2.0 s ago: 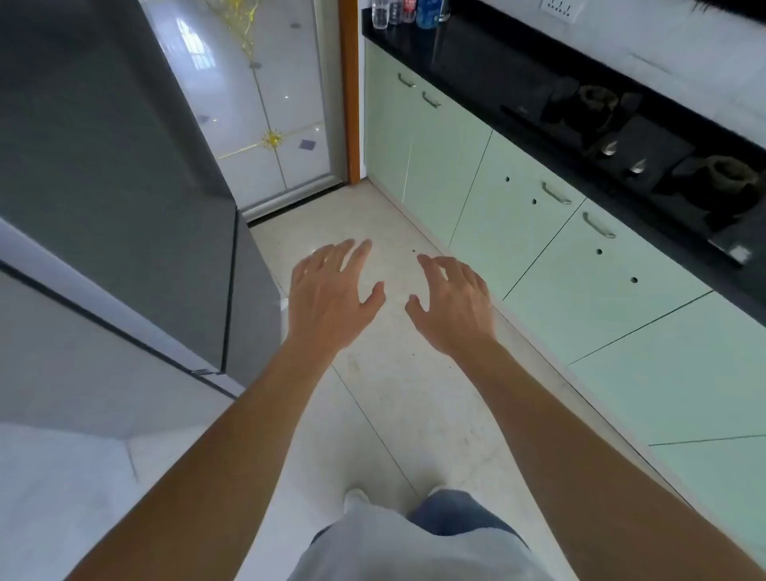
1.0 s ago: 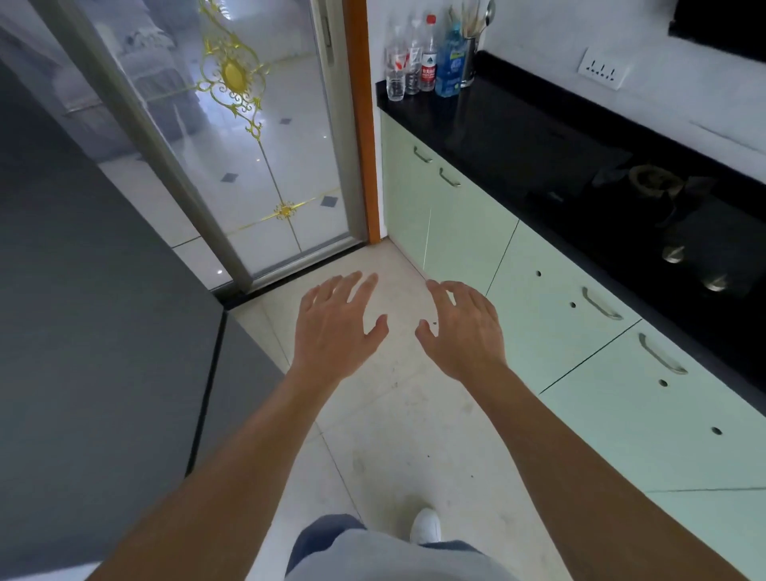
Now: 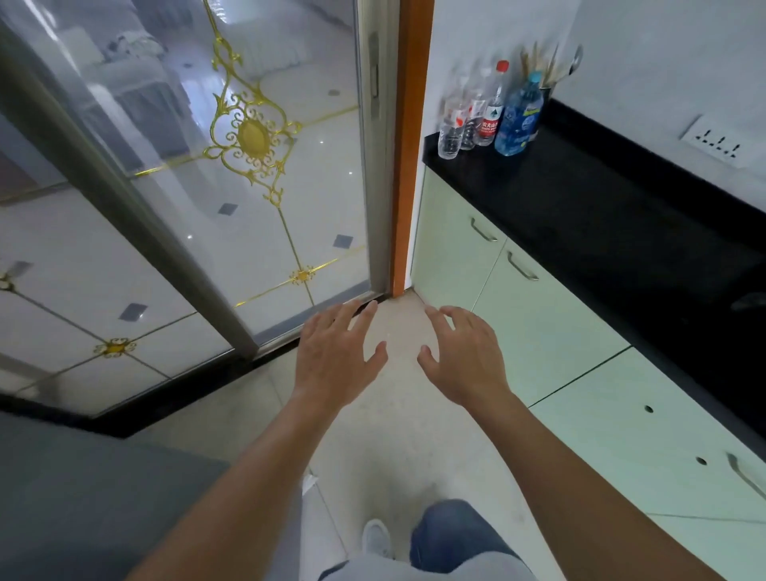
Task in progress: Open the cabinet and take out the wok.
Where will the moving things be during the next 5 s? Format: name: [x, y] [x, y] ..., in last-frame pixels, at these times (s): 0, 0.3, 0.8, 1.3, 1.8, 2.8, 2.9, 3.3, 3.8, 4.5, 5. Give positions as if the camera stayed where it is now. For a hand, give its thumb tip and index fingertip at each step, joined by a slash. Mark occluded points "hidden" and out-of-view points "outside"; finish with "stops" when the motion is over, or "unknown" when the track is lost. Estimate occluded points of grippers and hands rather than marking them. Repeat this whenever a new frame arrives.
pale green cabinet door: [454, 252] [454, 252] [454, 252] [454, 252] [454, 252] [451, 254] [448, 255] [434, 251] [423, 249] [422, 243] [407, 247]
pale green cabinet door: [545, 326] [545, 326] [545, 326] [545, 326] [545, 326] [535, 323] [536, 325] [532, 332] [529, 341] [544, 345] [532, 362]
left hand: [383, 343]/[369, 305] [392, 287]/[382, 257] [432, 195]/[428, 172] [472, 187]/[477, 175] [476, 217]/[487, 209] [466, 260]/[481, 242] [460, 262]/[475, 244] [429, 266]/[448, 247] [409, 260]/[434, 240] [449, 257]/[454, 242] [393, 247]/[407, 233]
right hand: [422, 349]/[432, 316] [427, 294]/[436, 268] [455, 199]/[465, 182] [500, 211]/[517, 200] [490, 239]/[512, 234] [489, 272]/[505, 267] [487, 274]/[501, 270] [464, 288]/[481, 291] [460, 297]/[470, 314] [473, 291]/[503, 274] [457, 322]/[492, 319]

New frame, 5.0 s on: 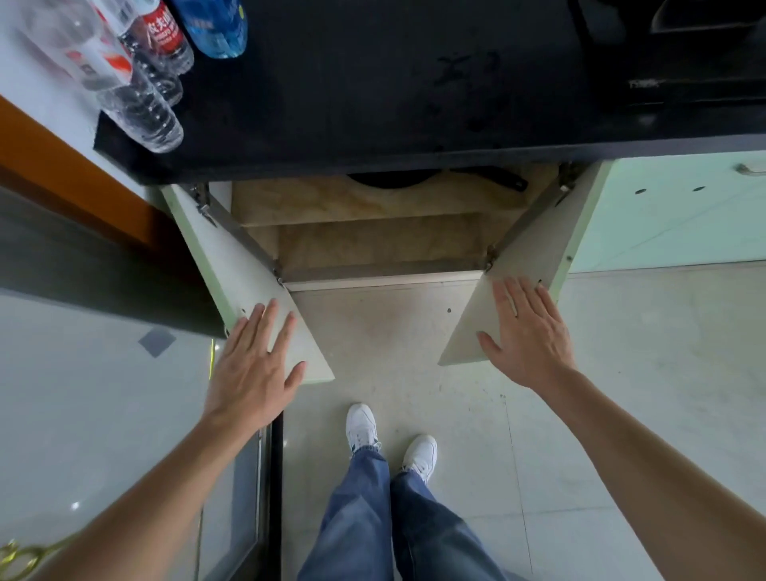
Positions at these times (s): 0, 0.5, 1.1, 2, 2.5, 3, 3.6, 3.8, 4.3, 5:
pale green cabinet door: [249, 285] [235, 292] [230, 293] [231, 316] stops
pale green cabinet door: [529, 261] [561, 275] [580, 285] [575, 281] stops
black wok with long handle: [395, 178] [395, 178] [395, 178] [395, 178] [395, 178] [402, 177] [418, 178] [418, 182] stops
left hand: [302, 359]/[284, 313] [267, 387]/[242, 337] [276, 389]/[263, 339] [412, 271]/[399, 239] [477, 234]/[460, 206] [483, 228]/[464, 201] [464, 233]/[446, 213] [465, 226]/[445, 211] [458, 236]/[451, 239] [449, 233]/[450, 236]
right hand: [482, 337]/[505, 287] [552, 354]/[577, 305] [516, 349]/[534, 303] [481, 263]/[498, 224] [502, 207]/[523, 178] [498, 201]/[507, 189] [456, 247]/[465, 241] [449, 262]/[462, 251] [448, 262]/[449, 258] [434, 267]/[428, 259]

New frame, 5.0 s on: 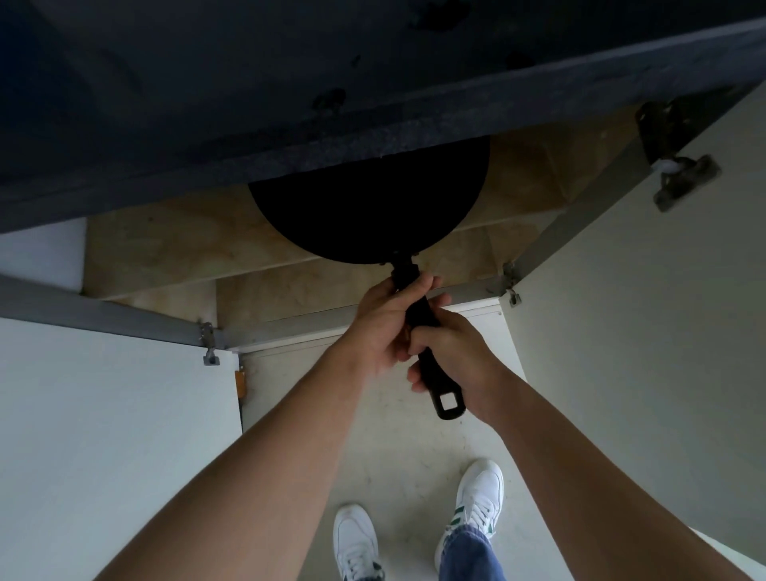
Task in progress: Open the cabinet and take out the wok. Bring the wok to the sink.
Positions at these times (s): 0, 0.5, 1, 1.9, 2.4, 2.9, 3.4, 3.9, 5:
black wok with long handle: [371, 198] [371, 201] [380, 220] [456, 513] hidden hidden hidden hidden hidden
left hand: [432, 279]/[437, 282] [430, 277]/[434, 282] [455, 329]/[451, 337] outside unknown
right hand: [411, 350]/[399, 334] [399, 349]/[403, 356] [426, 395]/[427, 422] outside unknown

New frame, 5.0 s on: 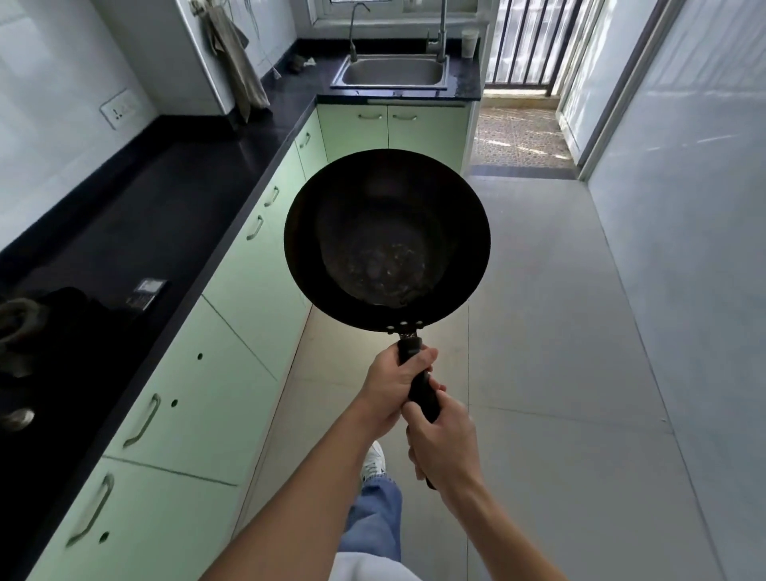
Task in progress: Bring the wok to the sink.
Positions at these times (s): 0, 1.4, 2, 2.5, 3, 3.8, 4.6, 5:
black wok with long handle: [387, 241] [411, 37] [393, 26] [383, 22] [390, 30] [389, 53] stops
left hand: [436, 354]/[430, 359] [435, 93]/[431, 99] [414, 70]/[411, 74] [402, 58]/[399, 61] [406, 60]/[403, 62] [397, 71]/[398, 79] stops
right hand: [407, 407]/[407, 420] [423, 115]/[422, 117] [404, 84]/[404, 87] [391, 63]/[391, 68] [396, 64]/[396, 71] [387, 79]/[385, 83] [386, 84]/[385, 81] [396, 68]/[395, 83]

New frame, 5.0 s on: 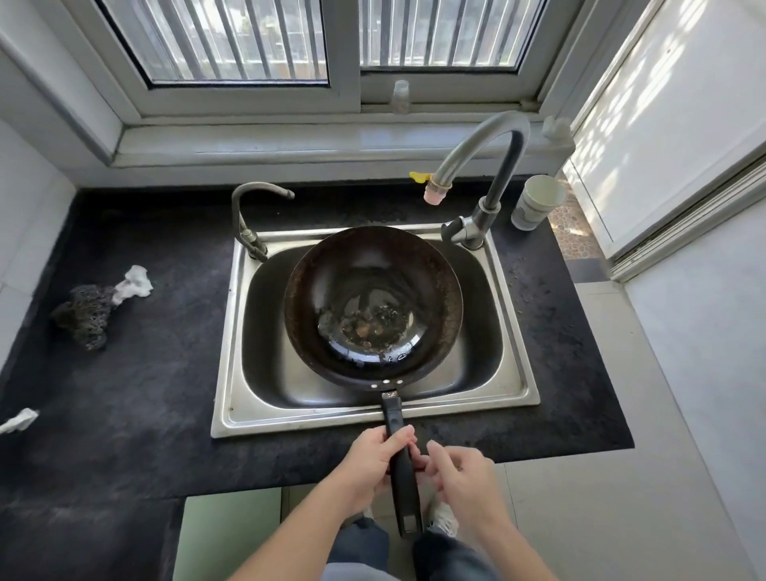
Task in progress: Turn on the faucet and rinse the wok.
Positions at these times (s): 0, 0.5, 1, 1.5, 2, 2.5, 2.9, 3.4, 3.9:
black wok with long handle: [373, 308] [377, 311] [384, 310] [386, 309] [386, 308] [385, 308] [385, 308] [382, 309] [374, 324]
left hand: [414, 431]/[418, 446] [403, 427]/[410, 447] [402, 421]/[409, 447] [404, 420]/[410, 444] [405, 421]/[410, 444] [404, 421]/[409, 445] [404, 421]/[409, 445] [403, 424]/[407, 448] [401, 451]/[402, 464]
right hand: [427, 444]/[428, 481] [459, 339]/[463, 355] [455, 218]/[459, 236] [455, 220]/[458, 237] [449, 222]/[456, 231] [448, 222]/[455, 232] [446, 224]/[453, 235] [470, 257]/[470, 243] [461, 423]/[465, 390]

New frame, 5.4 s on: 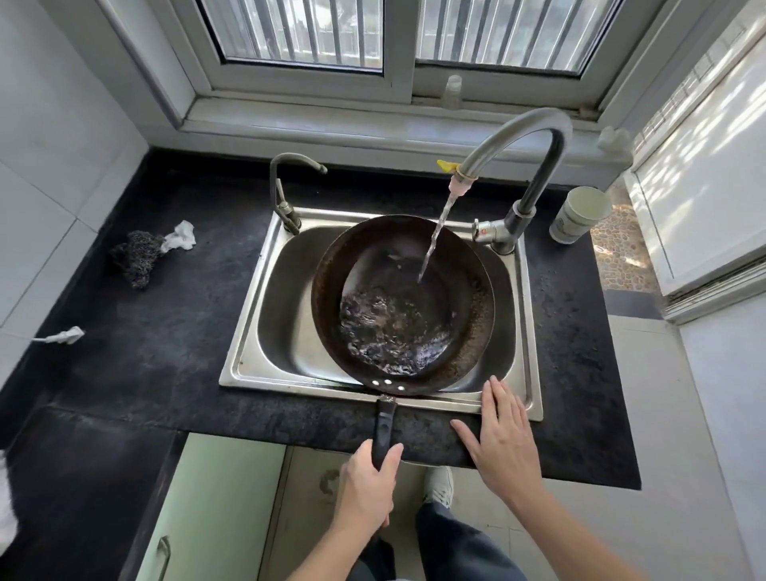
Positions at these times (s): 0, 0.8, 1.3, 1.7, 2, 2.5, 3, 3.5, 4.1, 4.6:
left hand: [394, 444]/[375, 452] [403, 441]/[399, 465] [406, 439]/[397, 469] [414, 430]/[412, 452] [408, 438]/[405, 460] [415, 460]/[410, 469] [412, 463]/[411, 464] [403, 459]/[410, 472] [394, 459]/[404, 490] [398, 465]/[403, 462]
right hand: [459, 414]/[488, 397] [459, 421]/[490, 396] [460, 416]/[489, 396] [460, 421]/[488, 397] [460, 420]/[487, 395] [424, 409]/[430, 398] [378, 422]/[384, 438] [373, 416]/[379, 432] [369, 418]/[379, 433] [376, 425]/[387, 436]

